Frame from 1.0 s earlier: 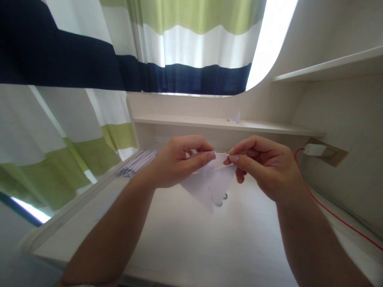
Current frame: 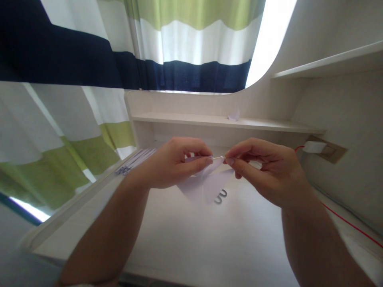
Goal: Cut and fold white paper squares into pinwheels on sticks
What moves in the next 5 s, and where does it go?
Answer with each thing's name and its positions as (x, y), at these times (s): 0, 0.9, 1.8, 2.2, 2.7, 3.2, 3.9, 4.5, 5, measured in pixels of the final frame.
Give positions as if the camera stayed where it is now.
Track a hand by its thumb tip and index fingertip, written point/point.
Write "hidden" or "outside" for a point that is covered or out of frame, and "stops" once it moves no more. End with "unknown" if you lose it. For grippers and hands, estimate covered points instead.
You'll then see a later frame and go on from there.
white paper pinwheel: (204, 181) (198, 182) (197, 184) (198, 185) (198, 185) (198, 185) (197, 186) (195, 189) (194, 191)
thin wooden toothpick: (218, 157) (214, 163) (216, 165) (215, 165) (216, 163) (216, 163) (213, 162) (208, 170) (206, 173)
left hand: (210, 161)/(211, 165) (208, 167)/(206, 172) (209, 170)/(207, 174) (210, 170)/(207, 175) (205, 168)/(207, 174) (209, 167)/(206, 175) (207, 168)/(205, 176) (205, 171)/(206, 179) (205, 172)/(204, 179)
right hand: (231, 160)/(226, 160) (226, 164)/(221, 169) (229, 166)/(225, 169) (228, 166)/(224, 170) (230, 165)/(224, 167) (230, 165)/(225, 166) (221, 166)/(218, 166) (214, 172)/(213, 168) (212, 177)/(213, 172)

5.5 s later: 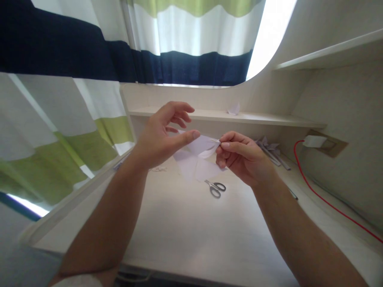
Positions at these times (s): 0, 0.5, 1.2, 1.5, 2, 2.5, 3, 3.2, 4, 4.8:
white paper pinwheel: (197, 156) (202, 142) (200, 155) (200, 159) (199, 161) (199, 163) (197, 166) (195, 168) (196, 167) (194, 172)
thin wooden toothpick: (218, 141) (225, 130) (215, 142) (212, 141) (211, 142) (210, 146) (208, 149) (206, 152) (207, 152) (206, 158)
left hand: (201, 135)/(194, 113) (192, 135)/(182, 146) (198, 140)/(203, 145) (202, 142)/(204, 148) (204, 145)/(204, 152) (203, 150)/(199, 158) (203, 153)/(199, 161) (201, 157)/(198, 164) (198, 156)/(199, 165) (200, 161)/(198, 168)
right hand: (221, 145)/(222, 142) (229, 136)/(229, 133) (217, 146)/(220, 145) (216, 148)/(218, 146) (218, 147)/(220, 146) (219, 152)/(218, 150) (222, 157)/(216, 155) (221, 158)/(214, 160) (221, 158)/(214, 159) (219, 160)/(213, 161)

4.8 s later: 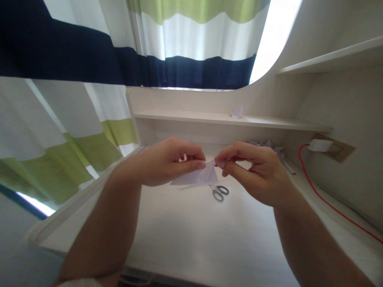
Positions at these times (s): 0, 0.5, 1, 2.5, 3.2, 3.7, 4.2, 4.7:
white paper pinwheel: (199, 175) (202, 175) (201, 175) (199, 179) (199, 186) (196, 187) (192, 182) (190, 173)
thin wooden toothpick: (211, 162) (212, 162) (213, 160) (211, 166) (211, 174) (207, 176) (201, 176) (198, 167)
left hand: (205, 165)/(203, 172) (202, 164)/(202, 173) (205, 164)/(203, 172) (205, 169)/(201, 177) (200, 175)/(204, 183) (200, 176)/(201, 183) (198, 173)/(195, 175) (197, 157)/(195, 156)
right hand: (223, 164)/(218, 166) (227, 166)/(220, 166) (227, 166)/(222, 166) (227, 168)/(218, 172) (218, 174)/(215, 174) (211, 178)/(210, 175) (204, 179)/(205, 176) (201, 171)/(202, 167)

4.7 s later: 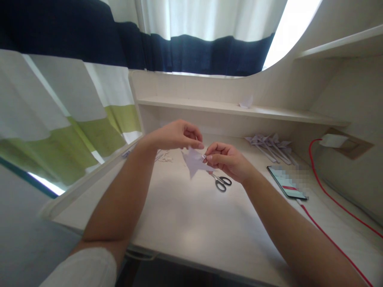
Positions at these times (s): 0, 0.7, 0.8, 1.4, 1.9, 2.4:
white paper pinwheel: (196, 162) (212, 132) (213, 130) (215, 125) (213, 124) (219, 123)
thin wooden toothpick: (204, 156) (222, 136) (225, 135) (226, 133) (228, 133) (234, 128)
left hand: (204, 146)/(201, 145) (213, 122)/(208, 118) (211, 121)/(208, 119) (208, 119)/(210, 119) (213, 121)/(207, 109) (216, 130)/(206, 126)
right hand: (208, 160)/(208, 156) (222, 137)/(225, 137) (226, 135)/(228, 136) (229, 133)/(232, 134) (231, 134)/(233, 134) (236, 130)/(238, 129)

